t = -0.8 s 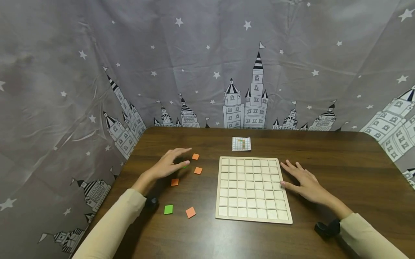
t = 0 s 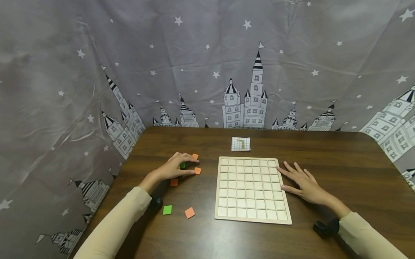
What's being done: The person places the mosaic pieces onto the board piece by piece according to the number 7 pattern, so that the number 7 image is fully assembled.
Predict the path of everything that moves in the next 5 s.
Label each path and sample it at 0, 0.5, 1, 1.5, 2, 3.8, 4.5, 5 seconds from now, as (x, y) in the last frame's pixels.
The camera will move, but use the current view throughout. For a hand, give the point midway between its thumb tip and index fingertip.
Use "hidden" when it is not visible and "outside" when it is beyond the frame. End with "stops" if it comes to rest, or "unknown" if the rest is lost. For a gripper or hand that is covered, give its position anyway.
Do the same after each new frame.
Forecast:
orange square tile: (198, 170) (197, 171) (198, 169) (203, 165) (214, 161) (238, 167) stops
left hand: (189, 167) (190, 171) (190, 169) (194, 165) (206, 162) (230, 167) stops

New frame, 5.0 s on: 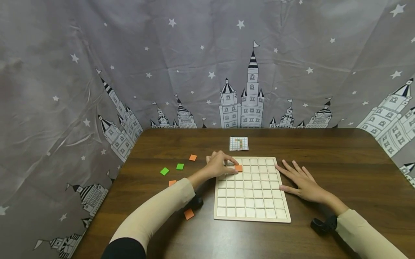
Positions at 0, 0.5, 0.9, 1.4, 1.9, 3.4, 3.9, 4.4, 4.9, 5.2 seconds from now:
green square tile: (180, 166) (180, 166) (180, 166) (180, 166) (180, 166) (180, 166) (183, 163) (193, 159) (207, 157) (216, 159)
left hand: (231, 168) (231, 166) (222, 162) (196, 156) (177, 160) (171, 166) (174, 164) (185, 161) (199, 159) (208, 160)

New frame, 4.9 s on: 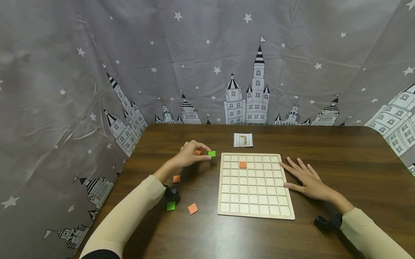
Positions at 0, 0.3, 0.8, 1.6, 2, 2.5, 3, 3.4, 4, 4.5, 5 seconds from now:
green square tile: (211, 153) (220, 154) (234, 154) (247, 158) (248, 162) (249, 163) stops
left hand: (203, 155) (212, 155) (226, 155) (239, 159) (240, 161) (241, 163) (242, 163) (243, 164) (243, 164) (240, 160) (223, 152)

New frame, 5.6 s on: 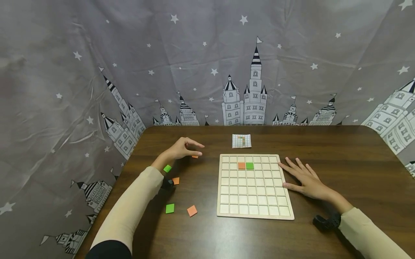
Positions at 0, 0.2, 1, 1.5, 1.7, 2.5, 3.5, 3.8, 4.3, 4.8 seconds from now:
orange square tile: (195, 156) (195, 156) (196, 155) (196, 154) (196, 154) (211, 155) (233, 156) (239, 157) (250, 157) (255, 161)
left hand: (195, 150) (192, 152) (187, 155) (188, 155) (188, 155) (203, 156) (224, 156) (230, 157) (241, 158) (247, 161)

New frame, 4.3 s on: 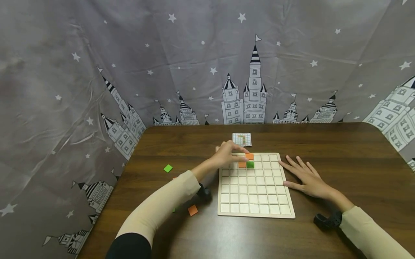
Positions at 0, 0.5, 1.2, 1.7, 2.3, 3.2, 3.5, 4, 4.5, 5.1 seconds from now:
orange square tile: (250, 156) (255, 159) (258, 163) stops
left hand: (242, 157) (248, 159) (249, 162) (250, 163) (250, 164) (250, 164) (250, 164) (251, 163) (245, 157) (222, 149)

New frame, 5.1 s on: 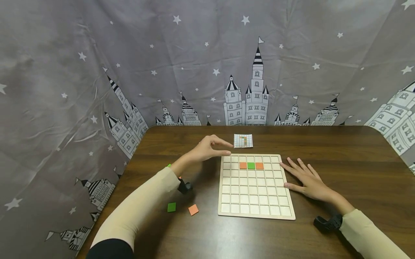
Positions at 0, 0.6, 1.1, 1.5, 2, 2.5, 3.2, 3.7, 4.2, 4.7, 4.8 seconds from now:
green square tile: (169, 165) (169, 165) (169, 165) (169, 165) (169, 165) (169, 168) (170, 166) (174, 161) (183, 158) (191, 157) (194, 157)
left hand: (223, 150) (192, 153) (172, 155) (163, 159) (161, 165) (161, 167) (162, 165) (165, 161) (173, 159) (182, 158) (185, 158)

